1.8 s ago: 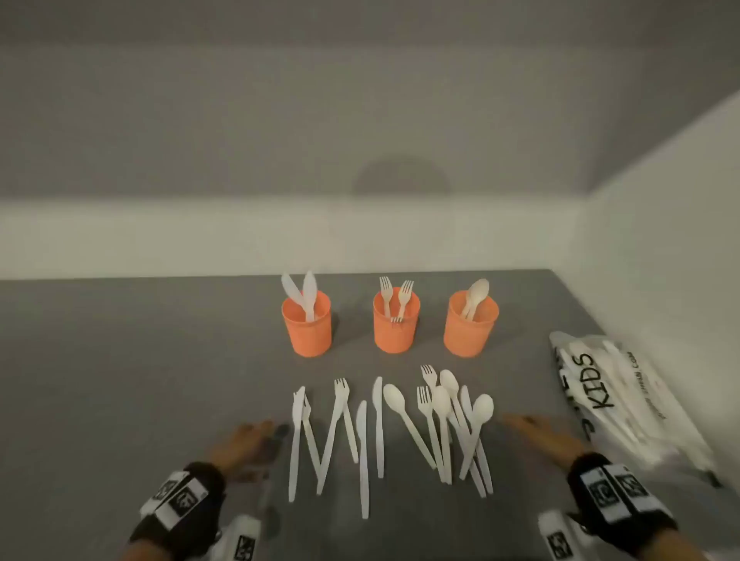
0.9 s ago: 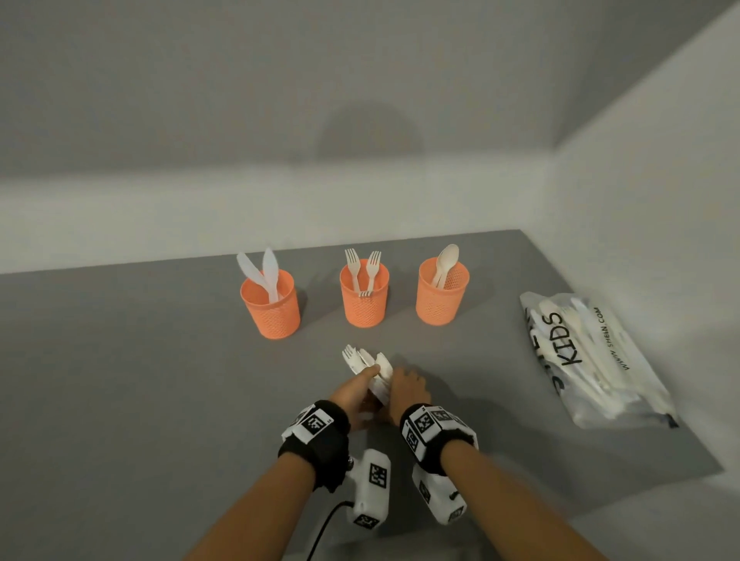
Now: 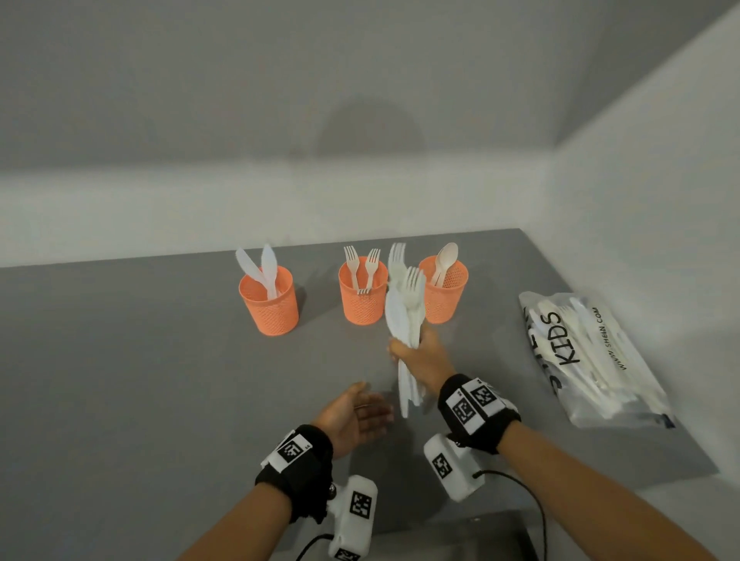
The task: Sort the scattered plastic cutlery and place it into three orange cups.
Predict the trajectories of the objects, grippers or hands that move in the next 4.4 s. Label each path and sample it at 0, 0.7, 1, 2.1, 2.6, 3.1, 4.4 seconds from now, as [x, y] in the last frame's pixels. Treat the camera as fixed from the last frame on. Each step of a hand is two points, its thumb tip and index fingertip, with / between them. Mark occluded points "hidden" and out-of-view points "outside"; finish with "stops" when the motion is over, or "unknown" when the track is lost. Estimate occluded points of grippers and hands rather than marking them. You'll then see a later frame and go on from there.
bunch of white plastic cutlery: [406, 330] [379, 327] [386, 335] [390, 360] [392, 357] [388, 365] [392, 365]
bunch of white plastic knives: hidden hidden hidden [356, 343] [350, 345] [321, 339] [303, 326]
left hand: [368, 382]/[385, 398] [375, 344]/[397, 345] [380, 351]/[394, 375] [346, 324]/[355, 332] [373, 332]/[373, 343] [315, 306]/[329, 314] [298, 291]/[309, 301]
right hand: [391, 343]/[391, 326] [356, 332]/[371, 314] [358, 339]/[354, 337] [366, 350]/[365, 354] [366, 364]/[367, 356] [362, 357]/[364, 361] [367, 365]/[368, 363]

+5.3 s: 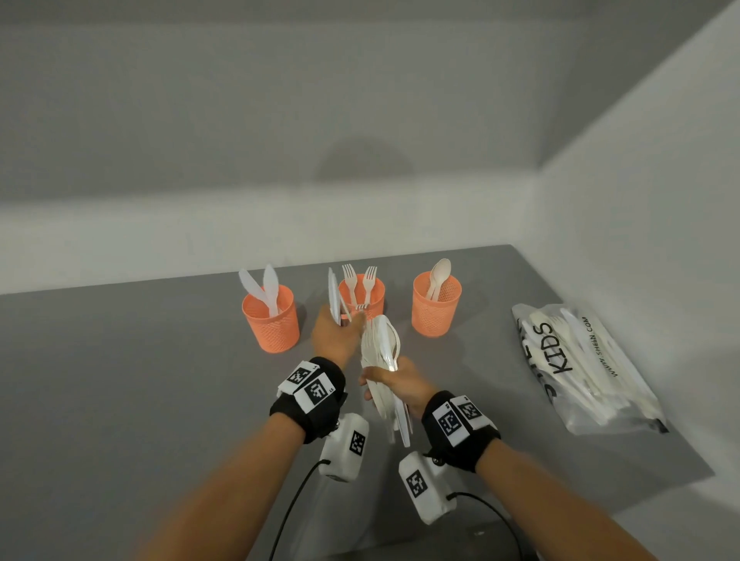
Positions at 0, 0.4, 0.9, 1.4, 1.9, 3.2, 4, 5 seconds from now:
bunch of white plastic cutlery: [386, 370] [388, 368] [388, 369] [389, 367] [407, 353] [374, 352] [390, 323] [380, 340]
bunch of white plastic knives: [336, 310] [317, 307] [330, 311] [329, 317] [337, 310] [295, 313] [253, 260] [273, 291]
left hand: [357, 307]/[352, 311] [307, 265]/[320, 277] [352, 297]/[346, 311] [349, 297]/[347, 314] [362, 297]/[358, 301] [291, 285]/[304, 294] [268, 244]/[264, 265] [361, 307]/[355, 321]
right hand: [362, 372]/[362, 366] [369, 375]/[367, 367] [369, 378]/[366, 375] [369, 374]/[366, 374] [392, 360]/[392, 357] [359, 364]/[363, 365] [366, 325]/[367, 322] [355, 334]/[361, 342]

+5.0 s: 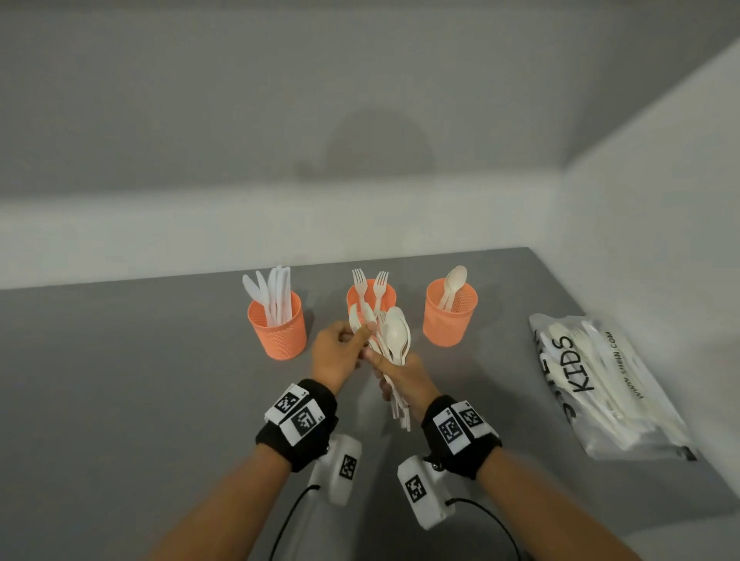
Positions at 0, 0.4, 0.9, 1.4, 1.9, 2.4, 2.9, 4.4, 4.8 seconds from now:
bunch of white plastic cutlery: [390, 356] [409, 363] [408, 367] [413, 368] [423, 332] [422, 345] [434, 348] [457, 289] [464, 291]
bunch of white plastic forks: [361, 326] [326, 335] [356, 349] [357, 348] [399, 339] [380, 343] [365, 334] [373, 296] [373, 296]
left hand: [371, 321]/[364, 336] [335, 301]/[335, 310] [378, 332]/[379, 337] [355, 331]/[369, 342] [427, 342]/[426, 336] [397, 305]/[404, 319] [361, 312]/[373, 314] [385, 309]/[385, 293] [370, 276]/[370, 280]
right hand: [364, 350]/[370, 358] [387, 351]/[390, 364] [389, 345]/[372, 354] [390, 354]/[383, 364] [411, 345]/[413, 336] [415, 350]/[415, 339] [426, 358]/[423, 349] [467, 278]/[460, 277] [546, 322]/[536, 316]

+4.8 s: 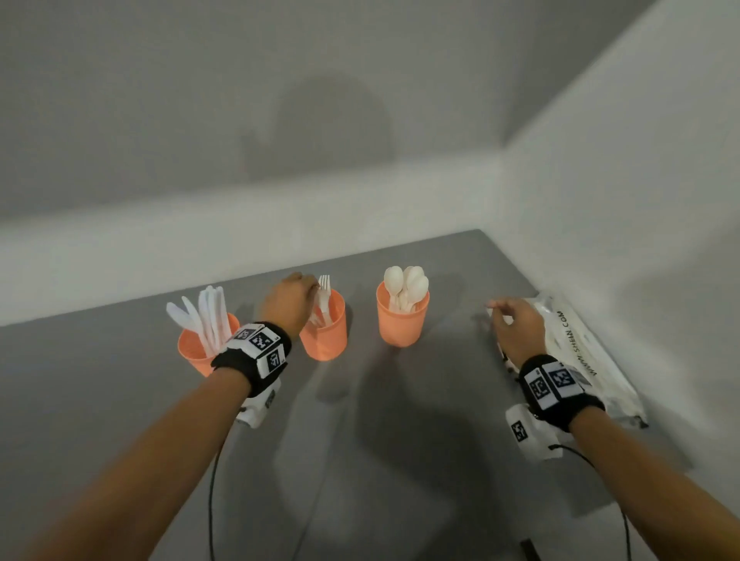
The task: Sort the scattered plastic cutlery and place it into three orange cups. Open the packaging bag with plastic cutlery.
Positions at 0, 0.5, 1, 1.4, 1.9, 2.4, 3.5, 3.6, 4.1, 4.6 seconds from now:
clear printed zip bag: [578, 361] [548, 363] hidden hidden hidden hidden hidden hidden [321, 433] [324, 432]
left hand: [312, 287]/[313, 290] [327, 293]/[318, 273] unknown
right hand: [499, 312]/[489, 306] [549, 330]/[556, 320] unknown

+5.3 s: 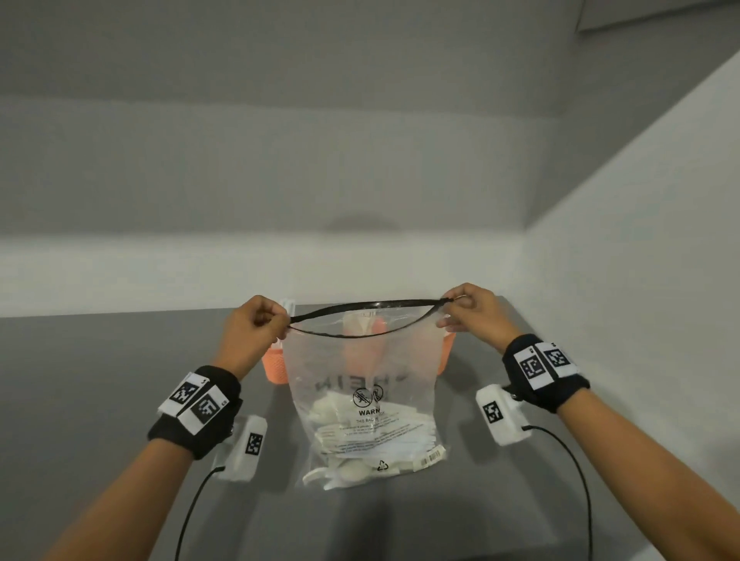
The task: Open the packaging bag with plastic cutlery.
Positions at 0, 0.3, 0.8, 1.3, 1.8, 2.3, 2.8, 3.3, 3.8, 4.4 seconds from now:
clear printed zip bag: [367, 396] [368, 401] [378, 406] [377, 421] [374, 428] [361, 437] [357, 445] [352, 449] [349, 451] [360, 424]
left hand: [283, 315]/[284, 316] [318, 338]/[297, 333] [296, 348]/[303, 353] [338, 374]/[337, 375] [314, 367]/[327, 371] [342, 427]/[333, 431] [318, 406]/[324, 406] [315, 405]/[310, 433] [312, 410]/[305, 418] [318, 371]/[317, 401]
right hand: [442, 306]/[444, 303] [427, 324]/[429, 321] [437, 325]/[434, 317] [432, 365]/[420, 362] [399, 398]/[404, 400] [423, 379]/[415, 378] [380, 461]/[386, 454] [418, 388]/[387, 411] [388, 416]/[404, 437] [398, 384]/[408, 412]

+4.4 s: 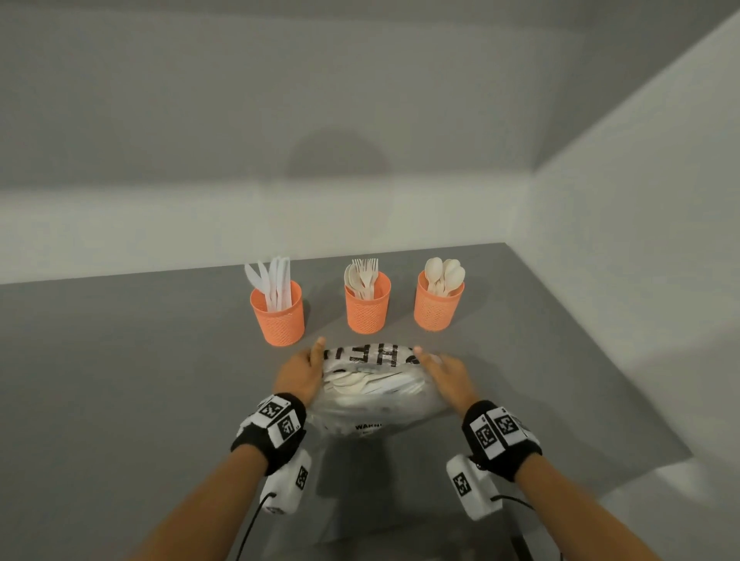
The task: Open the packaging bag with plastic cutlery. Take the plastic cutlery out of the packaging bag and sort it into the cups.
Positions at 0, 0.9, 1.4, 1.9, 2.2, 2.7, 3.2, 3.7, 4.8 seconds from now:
clear printed zip bag: [372, 389] [369, 390] [362, 398] [353, 398] [357, 400] [391, 384] [436, 391] [544, 380] [538, 371]
handful of mixed white cutlery: hidden hidden hidden hidden hidden hidden [424, 374] [528, 360] [524, 350]
left hand: [323, 336]/[324, 366] [301, 381]/[317, 376] [292, 355]/[303, 382] [323, 370]/[314, 352] [313, 402]/[317, 377] [353, 369]/[365, 350] [386, 369]/[411, 347] [494, 342]/[507, 327] [488, 329]/[500, 314]
right hand: [411, 346]/[423, 374] [427, 378]/[412, 365] [428, 358]/[417, 382] [386, 376]/[392, 370] [405, 384]/[386, 357] [442, 407]/[425, 386] [428, 399]/[431, 360] [528, 380]/[541, 359] [525, 372]/[526, 360]

